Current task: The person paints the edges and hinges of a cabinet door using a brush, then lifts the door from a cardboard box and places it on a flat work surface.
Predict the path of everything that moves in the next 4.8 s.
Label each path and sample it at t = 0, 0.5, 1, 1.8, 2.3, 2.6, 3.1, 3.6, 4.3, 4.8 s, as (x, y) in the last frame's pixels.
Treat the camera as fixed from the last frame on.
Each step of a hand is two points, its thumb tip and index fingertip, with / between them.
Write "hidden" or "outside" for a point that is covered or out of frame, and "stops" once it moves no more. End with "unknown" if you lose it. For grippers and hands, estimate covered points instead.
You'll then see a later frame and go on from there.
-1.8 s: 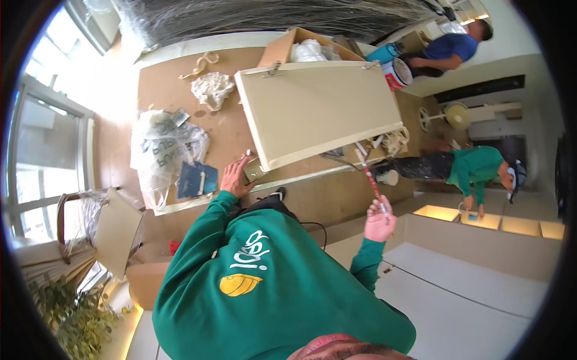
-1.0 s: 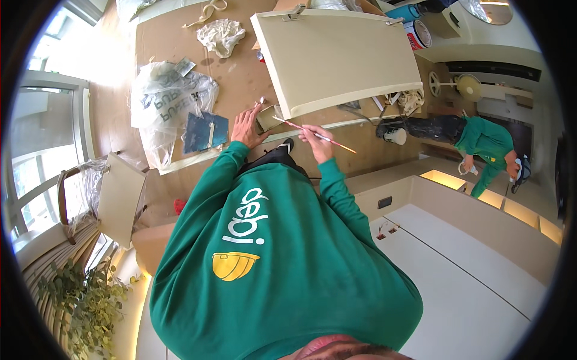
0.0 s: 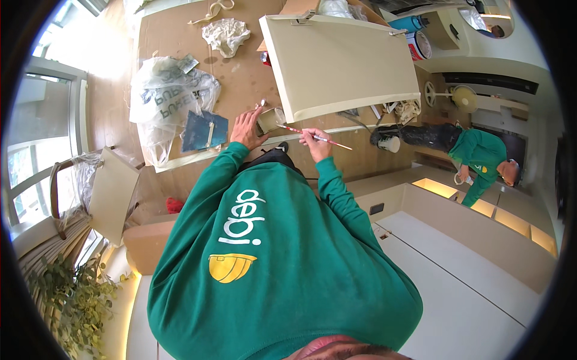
thin red and white paintbrush: (314, 137) (318, 140) (329, 134) (336, 149) (394, 188) (425, 152) (446, 100) (427, 65) (431, 66) (440, 87)
left hand: (268, 134)/(260, 106) (268, 134)/(260, 107) (268, 135)/(260, 107) (264, 137)/(256, 107) (223, 115)/(205, 104) (282, 69)/(274, 53) (365, 32)/(372, 20) (364, 40)/(371, 25) (371, 35)/(379, 27) (379, 31)/(391, 31)
right hand: (304, 131)/(302, 130) (310, 134)/(308, 133) (314, 125)/(311, 126) (333, 143)/(327, 138) (397, 188)/(395, 181) (428, 155)/(427, 148) (444, 94)/(441, 88) (418, 56)/(416, 52) (426, 61)/(424, 57) (437, 84)/(436, 80)

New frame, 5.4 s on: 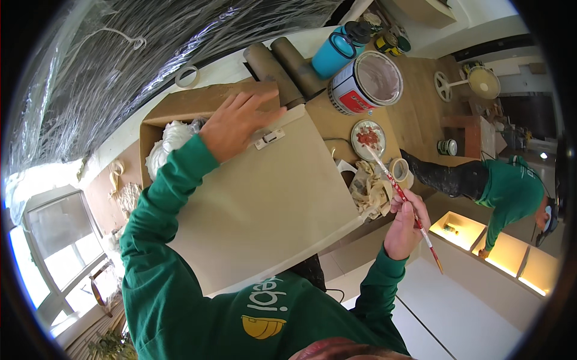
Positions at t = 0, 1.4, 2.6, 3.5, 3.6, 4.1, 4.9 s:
thin red and white paintbrush: (406, 202) (389, 180) (344, 173) (334, 175) (347, 164) (350, 170) (353, 163)
left hand: (251, 130)/(280, 112) (128, 249)/(123, 227) (217, 205)/(213, 173) (217, 211)/(213, 176) stops
right hand: (406, 204)/(405, 190) (389, 182)/(381, 158) (325, 163)/(323, 147) (321, 162)/(317, 148) (329, 155)/(327, 140) (332, 152)/(329, 138) (336, 148)/(335, 132)

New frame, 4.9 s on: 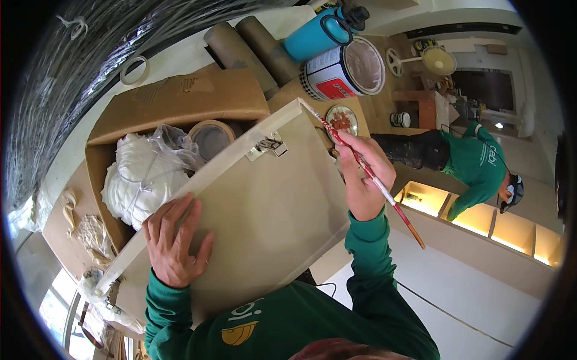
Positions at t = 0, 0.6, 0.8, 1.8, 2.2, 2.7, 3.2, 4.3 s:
thin red and white paintbrush: (364, 167) (363, 159) (363, 157) (368, 155) (327, 231) (280, 237) (285, 237) (334, 114)
right hand: (342, 151)/(341, 134) (339, 150)/(333, 134) (334, 151)/(326, 136) (349, 144)/(346, 128) (316, 249)/(311, 215) (262, 231)/(255, 198) (269, 227)/(255, 199) (323, 115)/(306, 114)

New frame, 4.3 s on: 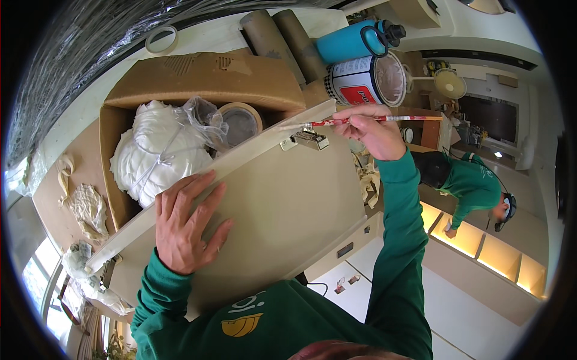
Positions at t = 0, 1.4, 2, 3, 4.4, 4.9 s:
thin red and white paintbrush: (362, 119) (371, 122) (395, 128) (261, 304) (240, 304) (324, 321)
left hand: (223, 224)/(220, 186) (223, 224)/(221, 187) (217, 223)/(218, 188) (155, 331)/(145, 334) (125, 295)/(116, 289) (99, 215)/(82, 217)
right hand: (352, 118)/(336, 114) (367, 119)/(351, 114) (388, 123)/(374, 113) (247, 309)/(236, 301) (223, 300)/(219, 291) (322, 323)/(320, 309)

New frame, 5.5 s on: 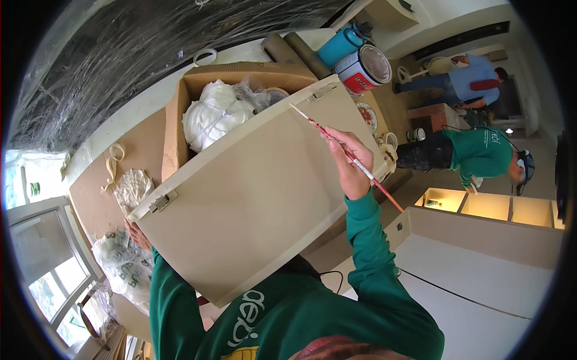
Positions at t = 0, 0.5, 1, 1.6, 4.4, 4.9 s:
thin red and white paintbrush: (348, 155) (329, 157) (346, 139) (350, 138) (324, 152) (354, 134)
right hand: (331, 141)/(327, 128) (311, 148)/(306, 134) (330, 127)/(328, 114) (327, 124)/(323, 114) (305, 137)/(296, 131) (336, 117)/(329, 111)

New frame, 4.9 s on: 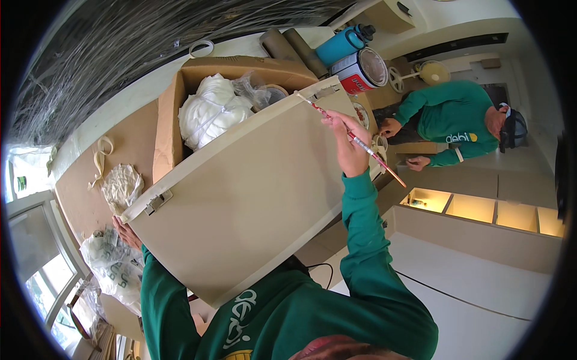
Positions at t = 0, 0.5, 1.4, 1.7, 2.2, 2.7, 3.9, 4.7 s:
thin red and white paintbrush: (352, 137) (328, 159) (240, 314) (245, 290) (259, 287) (282, 301) (256, 212) (258, 212)
left hand: (135, 215)/(114, 216) (133, 215)/(114, 216) (137, 199)/(117, 202) (138, 198)/(119, 200) (138, 198)/(118, 201) (138, 198)/(118, 200) (138, 208)/(118, 210) (136, 209)/(117, 210)
right hand: (336, 119)/(329, 112) (306, 142)/(298, 133) (227, 307)/(223, 303) (225, 279)/(228, 277) (239, 275)/(240, 270) (270, 289)/(269, 280) (236, 198)/(232, 183) (239, 194)/(232, 180)

